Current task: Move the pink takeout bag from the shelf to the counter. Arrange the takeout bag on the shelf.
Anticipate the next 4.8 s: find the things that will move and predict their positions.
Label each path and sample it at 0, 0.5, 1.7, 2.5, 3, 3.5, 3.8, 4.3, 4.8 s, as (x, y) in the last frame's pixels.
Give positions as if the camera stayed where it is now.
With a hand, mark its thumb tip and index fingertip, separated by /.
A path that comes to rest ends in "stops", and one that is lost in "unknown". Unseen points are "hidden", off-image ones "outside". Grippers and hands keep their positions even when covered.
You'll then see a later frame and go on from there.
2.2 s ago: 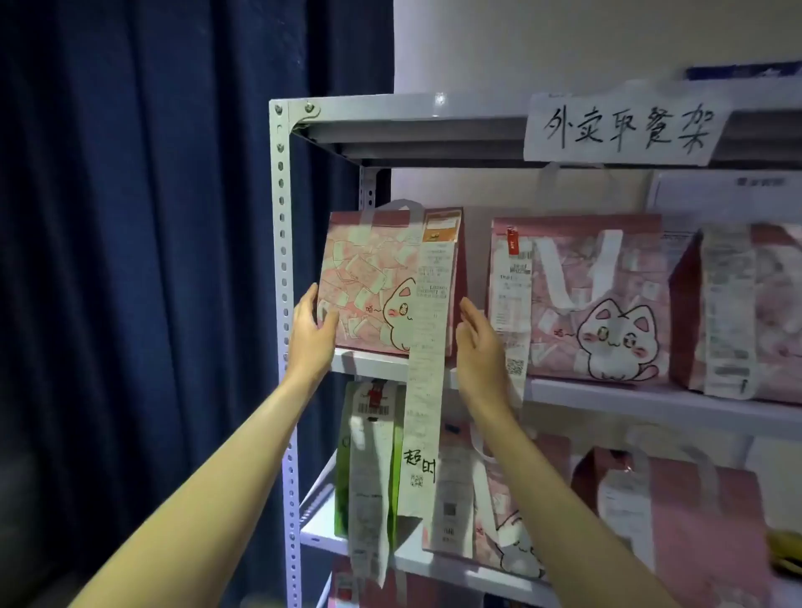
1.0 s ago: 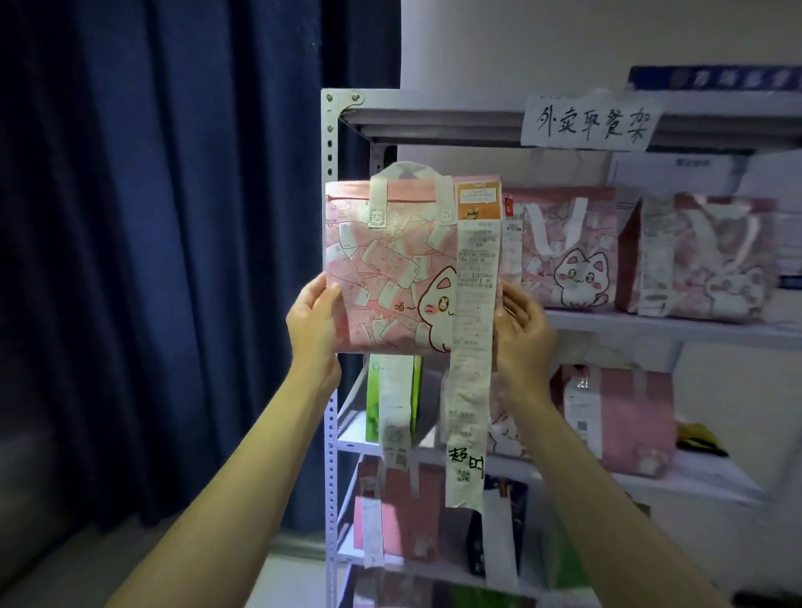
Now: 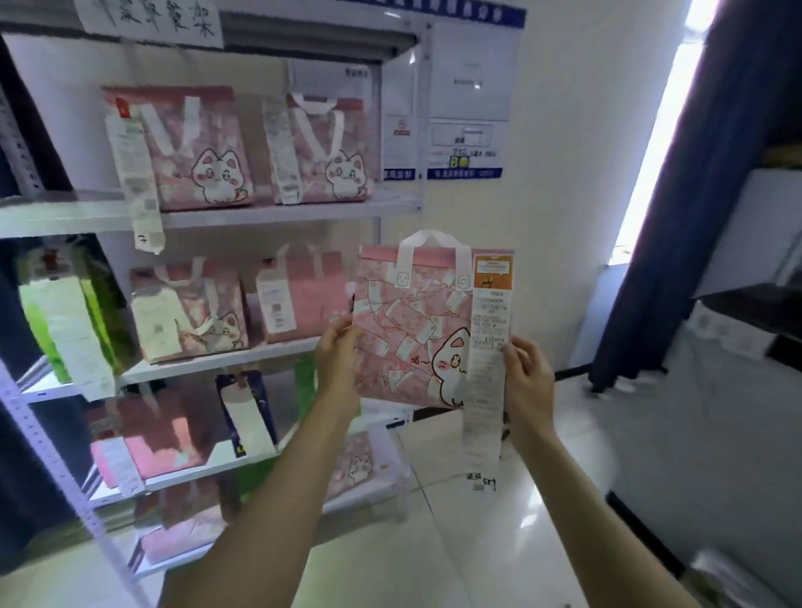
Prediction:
pink cat-print takeout bag with long receipt and orange sticker: (430, 326) (600, 298) (770, 264) (776, 265) (780, 263) (795, 266) (795, 266) hidden hidden
left hand: (363, 326)/(359, 316) (530, 296)/(528, 290) (712, 262)/(707, 261) (723, 268)/(725, 265) (723, 271)/(719, 269) (694, 292)/(696, 291) (628, 311)/(633, 310) (470, 321)/(473, 325) (282, 326)/(286, 329)
right hand: (505, 345)/(498, 344) (668, 326)/(663, 327) outside outside outside (780, 321)/(776, 322) (698, 328)/(696, 331) (522, 322)/(519, 326) (339, 322)/(337, 328)

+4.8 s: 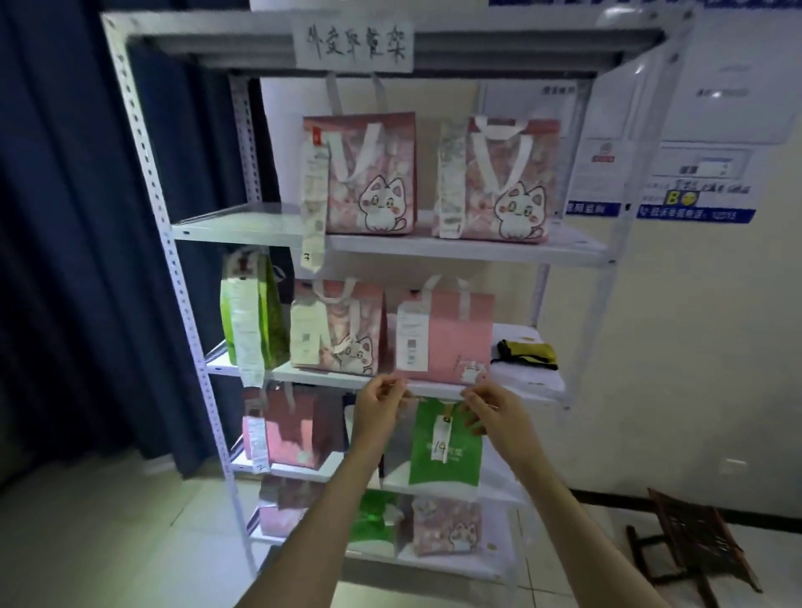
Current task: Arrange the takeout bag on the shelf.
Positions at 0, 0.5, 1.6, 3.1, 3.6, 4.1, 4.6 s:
left hand: (404, 382)/(407, 386) (321, 303)/(324, 305) (329, 284)/(332, 290) (413, 267)/(413, 266) (325, 322)/(324, 325) (231, 331)/(232, 333) (229, 329)/(230, 330)
right hand: (470, 396)/(465, 403) (367, 314)/(363, 318) (346, 287)/(341, 290) (437, 268)/(433, 273) (345, 332)/(342, 334) (264, 337)/(262, 334) (260, 334)/(259, 333)

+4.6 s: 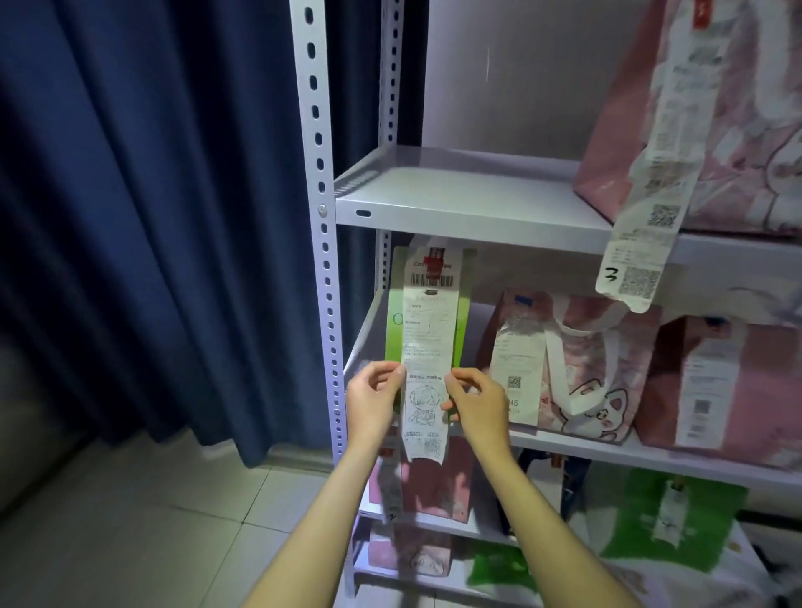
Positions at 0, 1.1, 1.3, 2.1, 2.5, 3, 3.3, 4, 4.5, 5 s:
left hand: (400, 369)/(400, 370) (501, 426)/(495, 424) (525, 441)/(523, 449) (682, 443)/(677, 441) (683, 441)/(682, 456) (643, 484)/(645, 493) (547, 518)/(553, 524) (386, 536)/(390, 545) (386, 516)/(383, 514) (395, 541)/(390, 542)
right hand: (450, 379)/(447, 375) (532, 423)/(531, 420) (534, 428)/(528, 430) (726, 456)/(732, 448) (723, 455)/(716, 459) (677, 495)/(673, 498) (590, 516)/(586, 520) (436, 531)/(432, 540) (400, 528)/(401, 519) (424, 539)/(420, 541)

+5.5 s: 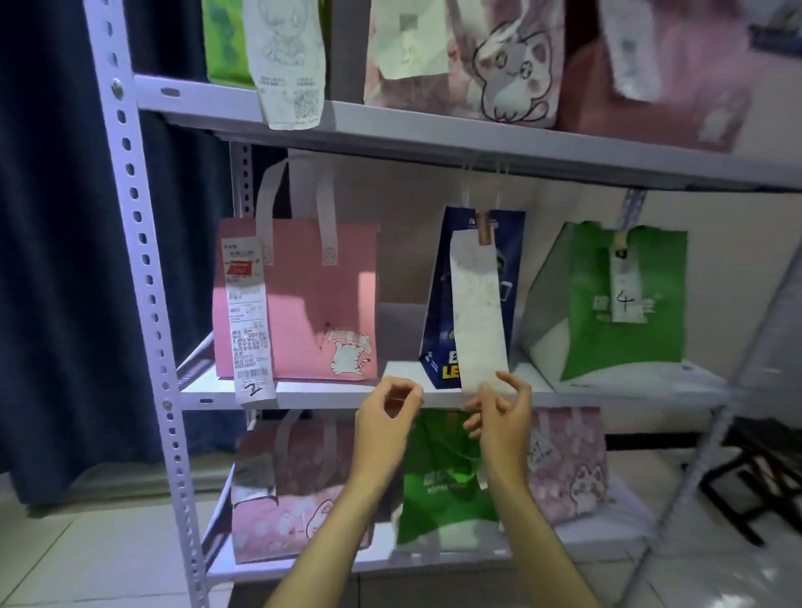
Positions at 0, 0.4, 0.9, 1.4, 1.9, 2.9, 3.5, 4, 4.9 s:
left hand: (419, 391)/(420, 393) (458, 386)/(451, 372) (461, 382)/(464, 371) (565, 349)/(572, 342) (617, 322)/(606, 320) (566, 428)/(570, 437) (464, 509)/(462, 506) (500, 519)/(511, 517) (536, 506)/(532, 488)
right hand: (486, 384)/(494, 373) (503, 402)/(493, 404) (512, 399)/(516, 391) (622, 354)/(621, 351) (640, 305)/(634, 316) (614, 440)/(602, 451) (502, 518)/(499, 509) (557, 507)/(554, 502) (600, 488)/(597, 485)

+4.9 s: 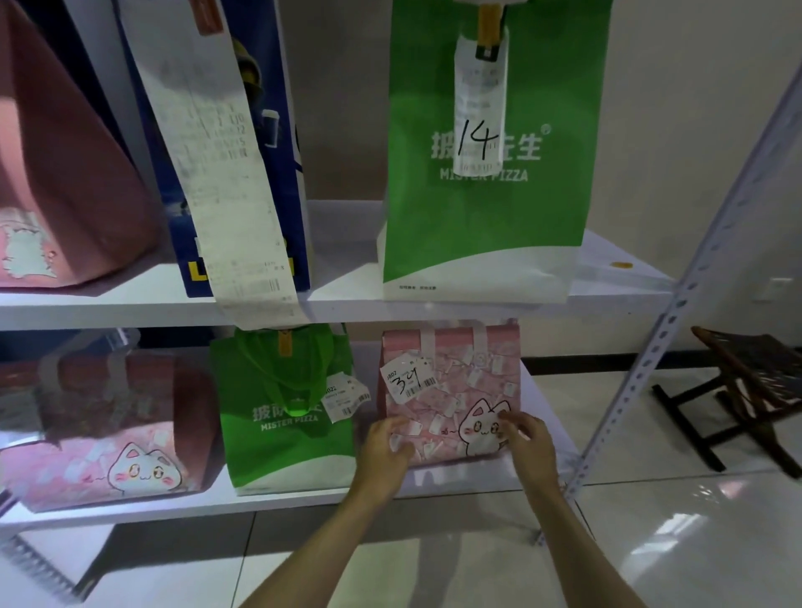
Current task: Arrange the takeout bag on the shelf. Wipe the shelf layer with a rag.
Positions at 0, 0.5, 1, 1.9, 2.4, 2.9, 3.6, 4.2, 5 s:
pink cat-print takeout bag with small numbered tag: (451, 392) (456, 403) (433, 395) (433, 395) (433, 395) (433, 395) (433, 395) (433, 395) hidden
left hand: (406, 445)/(408, 423) (406, 462)/(405, 437) (326, 486)/(335, 474) (54, 505)/(53, 497) (79, 492)/(90, 484) outside unknown
right hand: (501, 421)/(500, 418) (493, 453)/(496, 440) (384, 485)/(372, 473) (164, 487)/(155, 466) (165, 483)/(136, 464) outside unknown

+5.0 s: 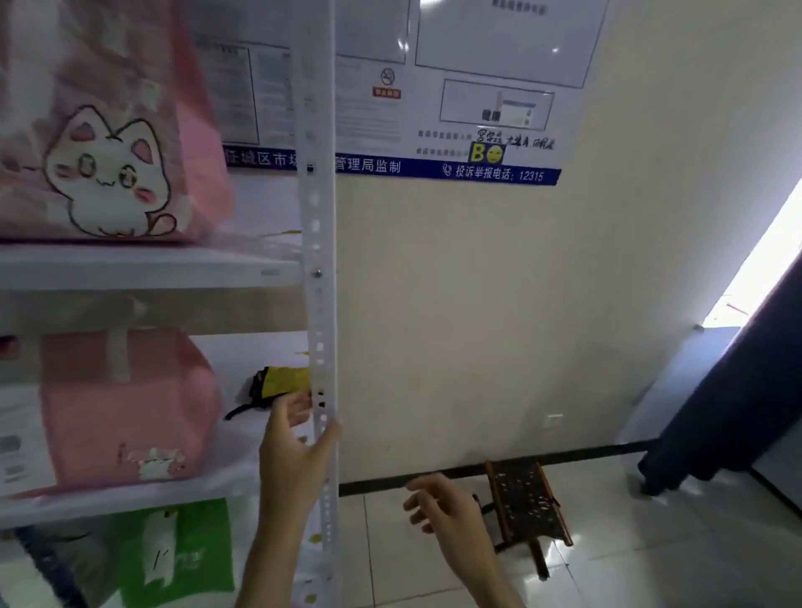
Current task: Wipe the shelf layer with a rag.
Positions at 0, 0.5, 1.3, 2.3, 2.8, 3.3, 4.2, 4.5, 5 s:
yellow rag with black trim: (281, 385) (281, 385) (294, 387) (308, 404) (320, 432) (305, 449) (291, 356) (280, 391) (278, 354)
left hand: (340, 418)/(313, 396) (324, 357)/(333, 388) (307, 375)/(309, 385) (296, 355)/(326, 360) (295, 348)/(327, 346) (308, 337)/(326, 344) (296, 344)/(324, 355) (300, 338)/(317, 358) (305, 331)/(329, 340)
right hand: (423, 492)/(409, 493) (413, 403)/(405, 406) (304, 373)/(291, 376) (322, 393)/(300, 386) (326, 417)/(313, 422) (305, 442)/(299, 453) (299, 346)/(285, 346) (291, 380)/(273, 377) (293, 346)/(272, 343)

